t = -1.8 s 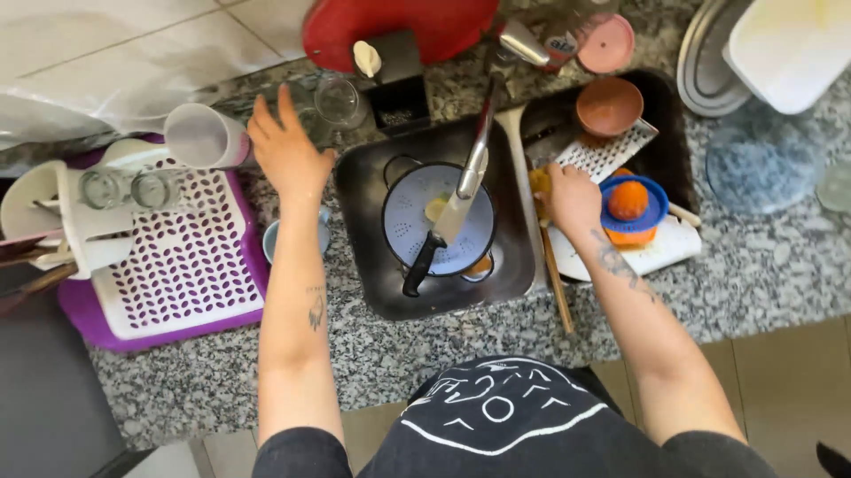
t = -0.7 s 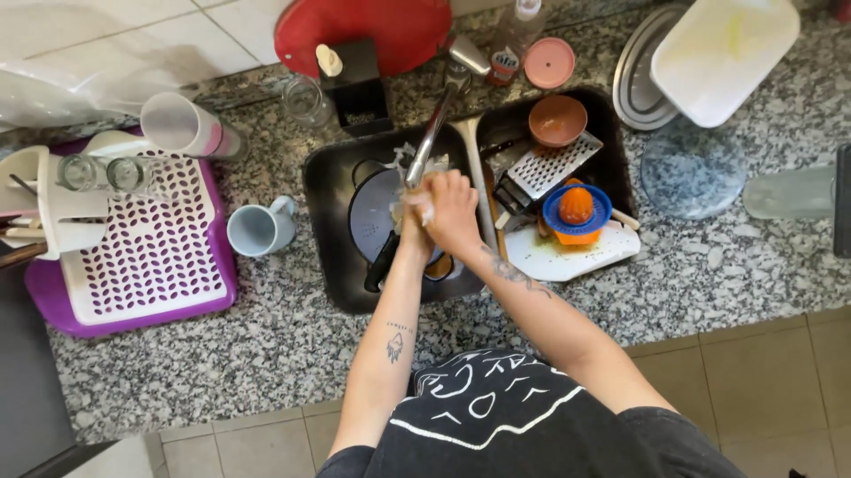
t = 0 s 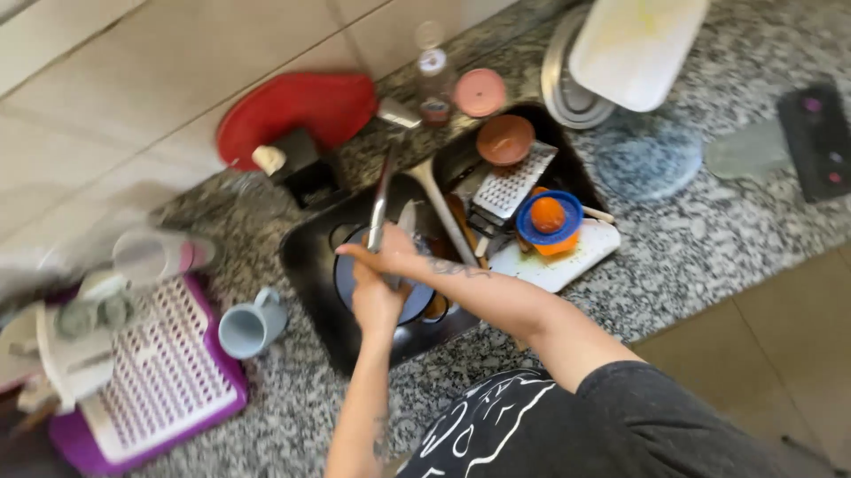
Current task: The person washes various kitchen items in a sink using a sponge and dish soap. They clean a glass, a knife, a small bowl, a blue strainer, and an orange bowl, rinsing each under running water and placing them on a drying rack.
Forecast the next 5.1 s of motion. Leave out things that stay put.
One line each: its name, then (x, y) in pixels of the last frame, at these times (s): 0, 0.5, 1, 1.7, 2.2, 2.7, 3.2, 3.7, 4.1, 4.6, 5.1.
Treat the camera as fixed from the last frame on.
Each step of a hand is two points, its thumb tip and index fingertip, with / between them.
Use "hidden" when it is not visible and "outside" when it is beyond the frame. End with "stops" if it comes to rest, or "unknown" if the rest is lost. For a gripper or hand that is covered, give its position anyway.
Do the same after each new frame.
clear drinking glass: hidden hidden (394, 274) (380, 263) (380, 266) (366, 269) (370, 268) (368, 274) (372, 278) (382, 272) (377, 272)
left hand: (412, 285)/(367, 259) (420, 269)/(378, 264) (408, 265)/(409, 255) (402, 249)/(384, 239) (362, 237)/(369, 230) (341, 254)/(365, 258) (346, 246)/(365, 260) (345, 257)/(361, 270) (350, 264)/(367, 274) (375, 238)/(389, 228) (364, 259)/(360, 247)
right hand: (337, 246)/(368, 256) (350, 244)/(365, 256) (375, 245)/(387, 252) (396, 294)/(377, 284) (376, 282)/(369, 274) (385, 281)/(391, 274) (372, 277)/(378, 266) (372, 271)/(380, 253) (373, 266)/(378, 267) (381, 292)/(381, 280) (373, 284)/(375, 270)

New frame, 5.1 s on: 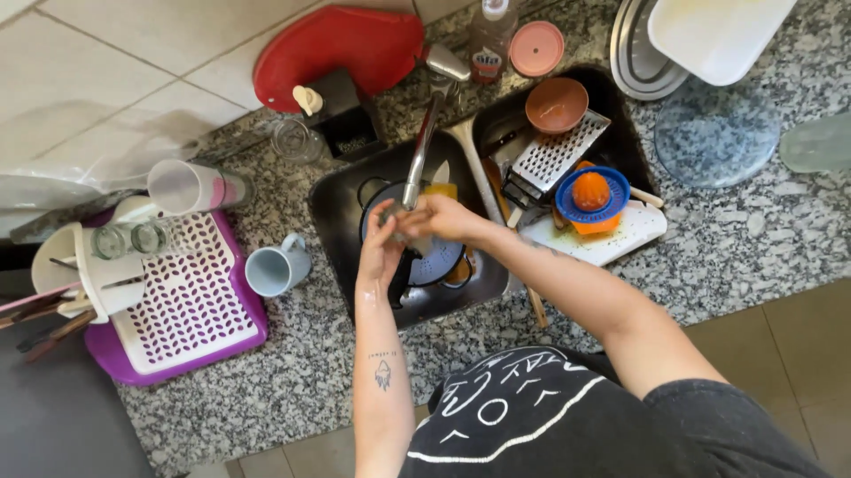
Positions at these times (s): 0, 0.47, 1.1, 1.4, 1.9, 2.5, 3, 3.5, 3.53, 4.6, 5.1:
clear drinking glass: (406, 228) (405, 217) (400, 222) (378, 251) (249, 322) (419, 224) (402, 224) (413, 225) (412, 226) (403, 213) (346, 261)
left hand: (394, 214)/(390, 202) (393, 201)/(393, 194) (410, 229)/(365, 202) (403, 263)/(354, 226) (291, 323)/(214, 305) (412, 208)/(403, 201) (387, 209)/(383, 208) (395, 203)/(388, 207) (394, 203)/(390, 205) (376, 236)/(411, 229) (360, 258)/(321, 244)
right hand: (401, 240)/(404, 226) (423, 228)/(414, 207) (439, 228)/(431, 204) (451, 233)/(452, 224) (391, 284)/(390, 268) (422, 211)/(418, 201) (409, 203)/(404, 196) (423, 207)/(416, 198) (422, 207)/(415, 198) (417, 248)/(412, 235) (415, 280)/(405, 257)

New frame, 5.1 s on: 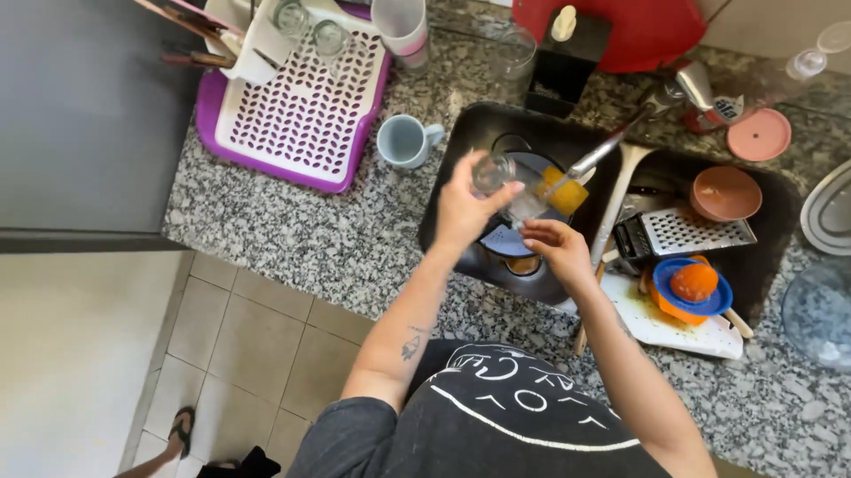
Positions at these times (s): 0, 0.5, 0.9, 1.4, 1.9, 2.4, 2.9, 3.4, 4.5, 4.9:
clear drinking glass: (503, 183) (274, 7) (298, 10) (313, 10) (330, 11) stops
yellow sponge: (562, 191) (562, 191) (562, 191) (562, 191) (562, 191) (550, 190) (531, 189) hidden (589, 183) (589, 183)
light blue mug: (406, 141) (406, 141) (406, 141) (406, 141) (406, 141) (409, 141) (576, 185) (511, 189) (554, 190) (542, 170)
left hand: (523, 189)/(488, 155) (307, 11)/outside (325, 14)/outside (336, 9)/outside (345, 30)/outside (429, 165)/(387, 116) (574, 162)/(548, 176) (530, 217)/(507, 181) (563, 169)/(556, 168) (511, 146)/(530, 191)
right hand: (521, 244)/(525, 220) (511, 247)/(512, 238) (510, 243)/(515, 231) (513, 241)/(517, 228) (549, 175)/(548, 177) (544, 193)/(573, 185) (545, 188)/(550, 183) (561, 143)/(546, 169) (521, 202)/(531, 187) (525, 210)/(525, 180)

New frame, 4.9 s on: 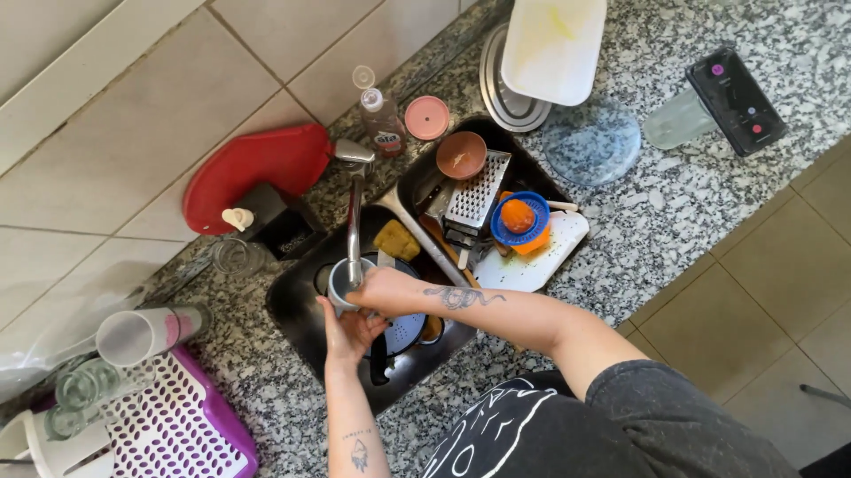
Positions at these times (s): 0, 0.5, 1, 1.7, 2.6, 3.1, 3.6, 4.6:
light blue mug: (350, 283) (352, 291) (363, 278) (216, 412) (74, 400) (95, 408) (69, 422) (69, 422)
chrome faucet handle: (352, 153) (352, 153) (352, 153) (352, 153) (352, 153) (352, 153) (345, 127) (359, 151)
left hand: (315, 293)/(367, 293) (327, 313)/(363, 294) (329, 295)/(353, 281) (227, 427)/(157, 440) (44, 457)/(24, 413) (67, 437)/(51, 393) unknown
right hand: (378, 308)/(351, 299) (374, 315)/(370, 305) (363, 300)/(365, 297) (375, 285)/(372, 286) (371, 310)/(369, 307) (382, 254)/(380, 248) (323, 152)/(330, 136) (370, 204)/(362, 192)

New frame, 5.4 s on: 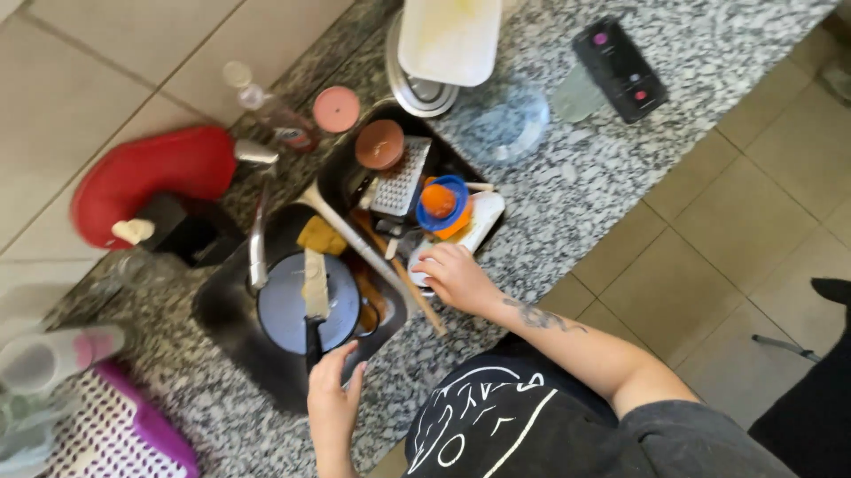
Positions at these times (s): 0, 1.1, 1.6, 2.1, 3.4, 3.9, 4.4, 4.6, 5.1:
yellow sponge: (320, 236) (320, 236) (320, 236) (320, 236) (320, 236) (320, 236) (320, 236) (320, 236) (302, 238)
chrome faucet handle: (255, 153) (255, 153) (255, 153) (255, 153) (237, 132) (239, 131) (241, 130) (239, 133) (233, 148)
right hand: (423, 276)/(415, 268) (631, 434)/(629, 435) (638, 439)/(631, 435) (611, 368)/(602, 363) (233, 163)/(219, 135) (238, 150)/(225, 137) (234, 151)/(230, 135) (236, 154)/(232, 138) (307, 230)/(288, 220)

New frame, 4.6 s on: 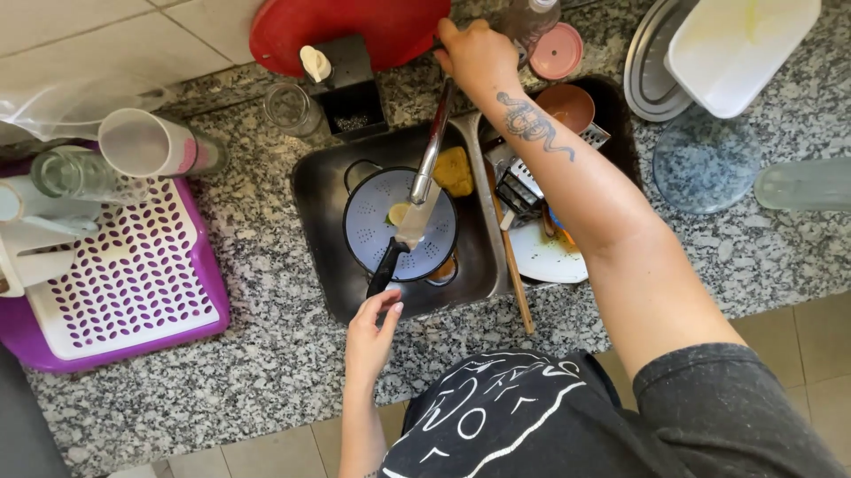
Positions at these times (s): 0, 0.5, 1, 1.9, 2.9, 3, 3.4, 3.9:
yellow sponge: (453, 171) (436, 171) (438, 228) (408, 181) (381, 232) stops
black-handled knife: (408, 232) (410, 229) (383, 239) (395, 293) (355, 202) (337, 202) (396, 214) (462, 206)
chrome faucet handle: (459, 32) (479, 57) stops
left hand: (397, 307)/(400, 292) (410, 274)/(380, 246) (392, 275)/(404, 289) (391, 334)/(411, 346) (371, 220)/(363, 218) (356, 222)/(349, 221) (444, 207)/(454, 207) (374, 190)/(396, 189)
right hand: (440, 52)/(451, 33) (454, 169)/(445, 149) (446, 229)/(459, 228) (389, 180)/(404, 170) (415, 198)/(417, 201) (394, 211)/(401, 213) (463, 234)/(457, 208) (517, 235)/(516, 214)

